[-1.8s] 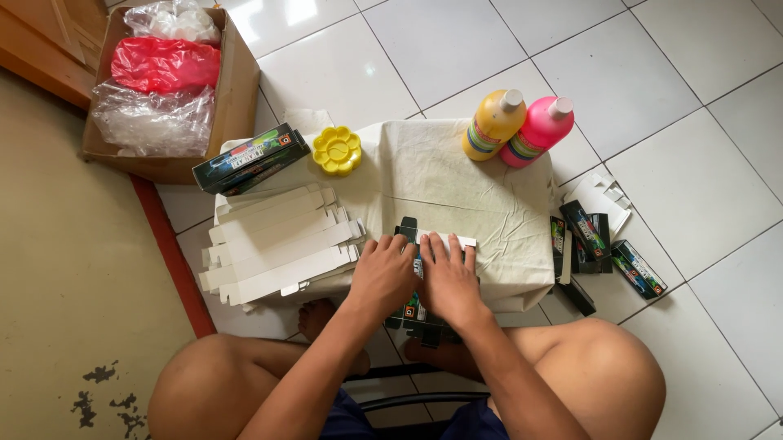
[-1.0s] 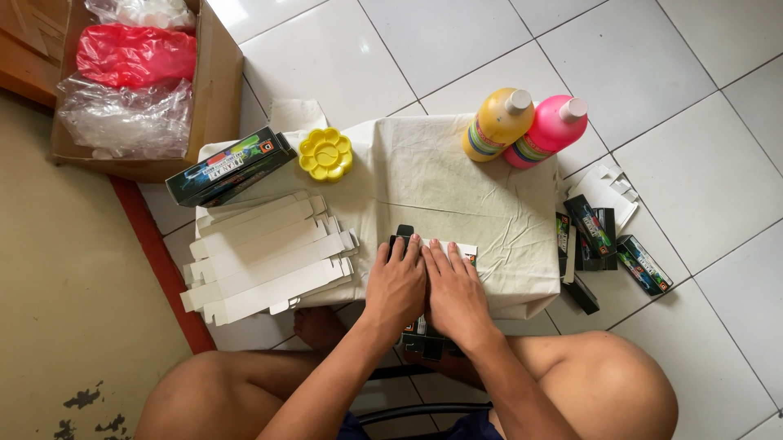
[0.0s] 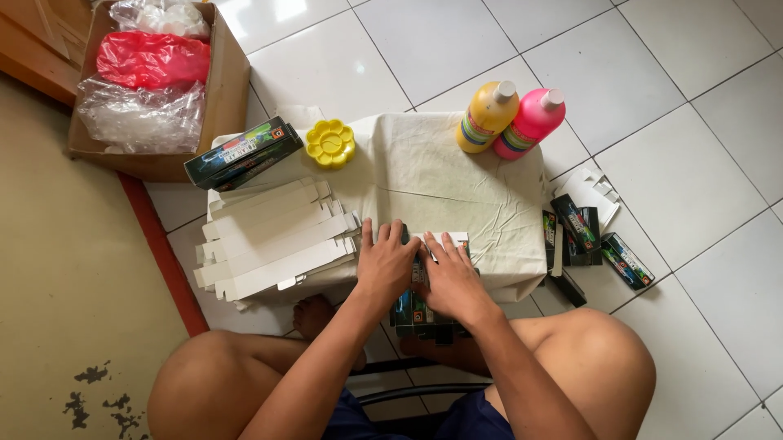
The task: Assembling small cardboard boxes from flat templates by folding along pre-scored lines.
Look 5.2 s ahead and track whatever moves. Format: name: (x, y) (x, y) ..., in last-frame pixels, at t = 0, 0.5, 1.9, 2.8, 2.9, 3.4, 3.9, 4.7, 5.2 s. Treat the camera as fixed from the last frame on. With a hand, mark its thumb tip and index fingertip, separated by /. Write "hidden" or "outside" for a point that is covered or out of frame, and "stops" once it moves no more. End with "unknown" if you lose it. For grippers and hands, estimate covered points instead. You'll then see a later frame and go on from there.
black printed cardboard box template: (428, 282) (430, 280) (435, 279) (436, 272) (436, 273) (435, 250) (440, 258) stops
left hand: (408, 255)/(412, 249) (417, 250)/(408, 236) (415, 241)/(415, 229) (426, 257)/(422, 231) (427, 257)/(422, 229) (442, 303)/(439, 261) (445, 302)/(430, 259) (462, 278)/(430, 248) (461, 279)/(433, 222)
right hand: (420, 287)/(419, 246) (422, 285)/(420, 249) (412, 277)/(418, 244) (444, 278)/(429, 233) (442, 280)/(429, 235) (441, 264)/(469, 228) (481, 230)/(488, 214) (442, 253)/(464, 222) (444, 252)/(451, 219)

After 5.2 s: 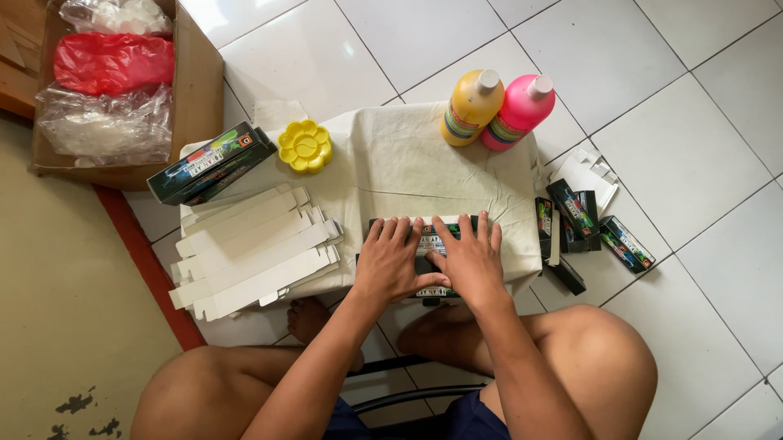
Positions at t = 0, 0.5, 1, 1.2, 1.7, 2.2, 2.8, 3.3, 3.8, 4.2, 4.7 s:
black printed cardboard box template: (428, 257) (424, 256) (424, 257) (425, 255) (425, 255) (426, 255) (424, 255) (425, 257) (425, 255) (412, 254) (413, 264)
left hand: (450, 284)/(419, 223) (442, 282)/(419, 221) (422, 252)/(413, 220) (421, 248)/(414, 221) (425, 251)/(420, 221) (423, 247)/(420, 221) (422, 248)/(421, 222) (422, 253)/(422, 221) (442, 306)/(427, 253) (437, 304)/(417, 263) (429, 294)/(408, 273)
right hand: (432, 254)/(438, 219) (427, 244)/(439, 224) (430, 246)/(442, 220) (431, 243)/(442, 219) (429, 248)/(443, 220) (428, 247)/(438, 220) (422, 246)/(434, 220) (426, 247)/(436, 219) (429, 260)/(437, 221) (432, 282)/(454, 268) (439, 234)/(442, 203)

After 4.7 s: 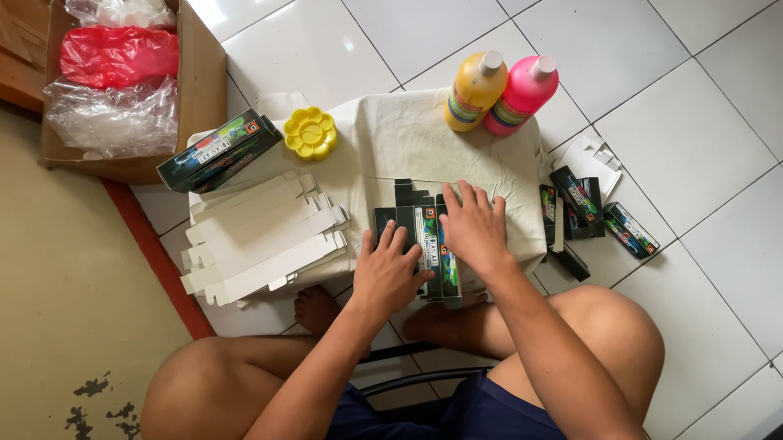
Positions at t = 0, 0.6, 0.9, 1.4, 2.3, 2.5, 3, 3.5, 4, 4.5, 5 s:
left hand: (434, 276)/(413, 256) (428, 275)/(418, 236) (429, 278)/(417, 235) (427, 275)/(417, 234) (432, 278)/(417, 234) (433, 280)/(417, 235) (418, 248)/(416, 229) (427, 229)/(426, 201) (422, 221)/(430, 196) (428, 223)/(429, 202) (431, 220)/(430, 202)
right hand: (443, 217)/(446, 187) (433, 223)/(437, 187) (429, 210)/(443, 183) (444, 206)/(441, 198) (427, 225)/(436, 203) (426, 224)/(436, 201) (425, 224)/(434, 201) (438, 230)/(441, 203) (437, 217)/(439, 195) (440, 222)/(439, 204) (438, 223)/(444, 199)

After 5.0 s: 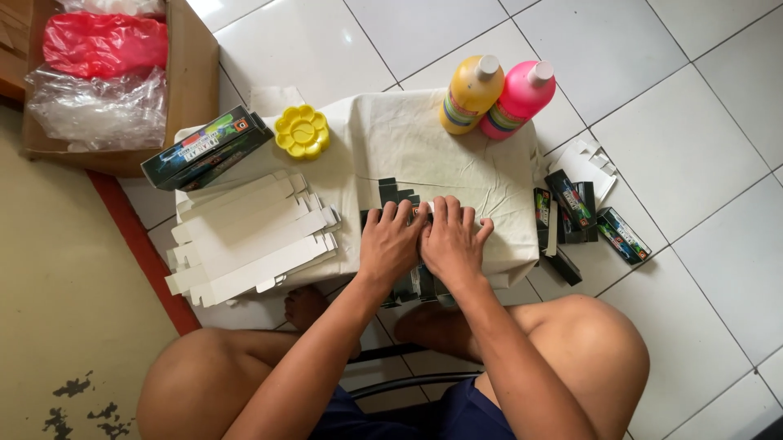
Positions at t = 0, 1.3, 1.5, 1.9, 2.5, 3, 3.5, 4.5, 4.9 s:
left hand: (423, 224)/(422, 206) (400, 266)/(411, 243) (394, 264)/(405, 239) (397, 268)/(404, 219) (398, 238)/(403, 212) (400, 236)/(404, 209) (402, 230)/(406, 207) stops
right hand: (430, 228)/(436, 203) (416, 225)/(411, 190) (415, 226)/(419, 188) (413, 227)/(415, 189) (428, 243)/(416, 208) (416, 245)/(413, 206) (419, 251)/(414, 210) (415, 249)/(412, 209) (414, 255)/(412, 210)

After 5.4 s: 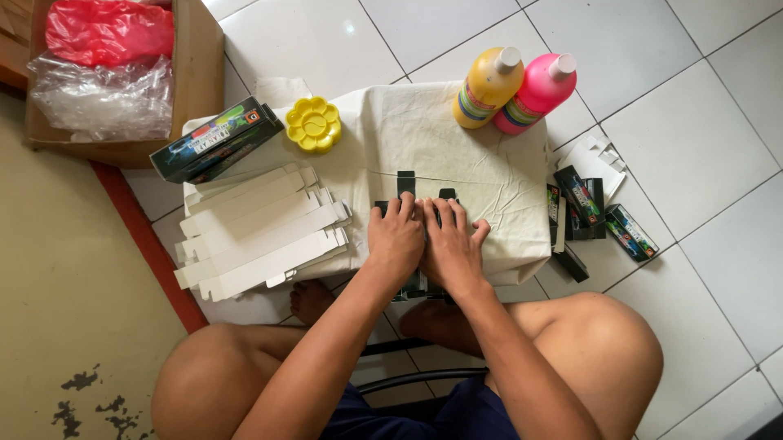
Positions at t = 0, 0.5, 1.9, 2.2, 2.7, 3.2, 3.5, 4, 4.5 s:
left hand: (413, 226)/(417, 203) (412, 231)/(415, 206) (405, 242)/(407, 203) (413, 238)/(412, 207) (412, 226)/(411, 203) (418, 220)/(411, 192) (410, 224)/(414, 194) (411, 227)/(416, 190) (416, 222)/(415, 190)
right hand: (425, 249)/(426, 200) (420, 234)/(427, 204) (425, 231)/(424, 202) (424, 236)/(421, 206) (422, 220)/(421, 197) stops

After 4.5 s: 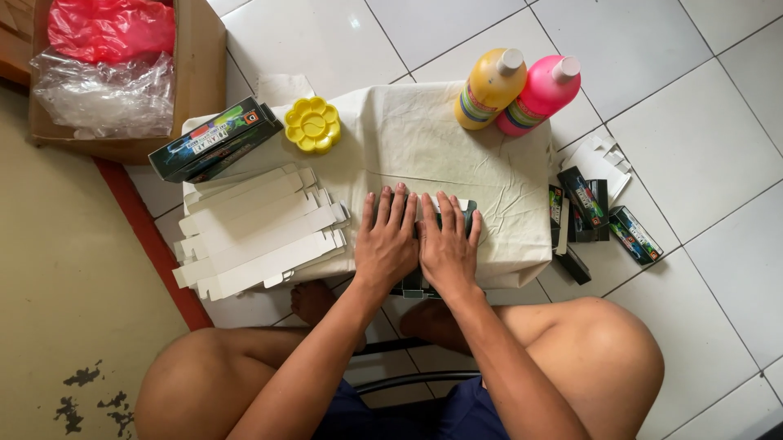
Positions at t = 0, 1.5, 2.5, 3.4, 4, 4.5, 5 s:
black printed cardboard box template: (429, 247) (435, 258) (442, 250) (450, 250) stops
left hand: (414, 225)/(414, 194) (418, 237)/(408, 205) (422, 241)/(415, 208) (410, 242)/(418, 207) (411, 240)/(419, 212) (417, 234)/(420, 213) (417, 236)/(421, 213)
right hand: (421, 225)/(424, 196) (444, 219)/(435, 214) (443, 214)/(435, 184) (430, 230)/(426, 205) (428, 231)/(426, 205) (424, 227)/(426, 205) (422, 230)/(423, 206)

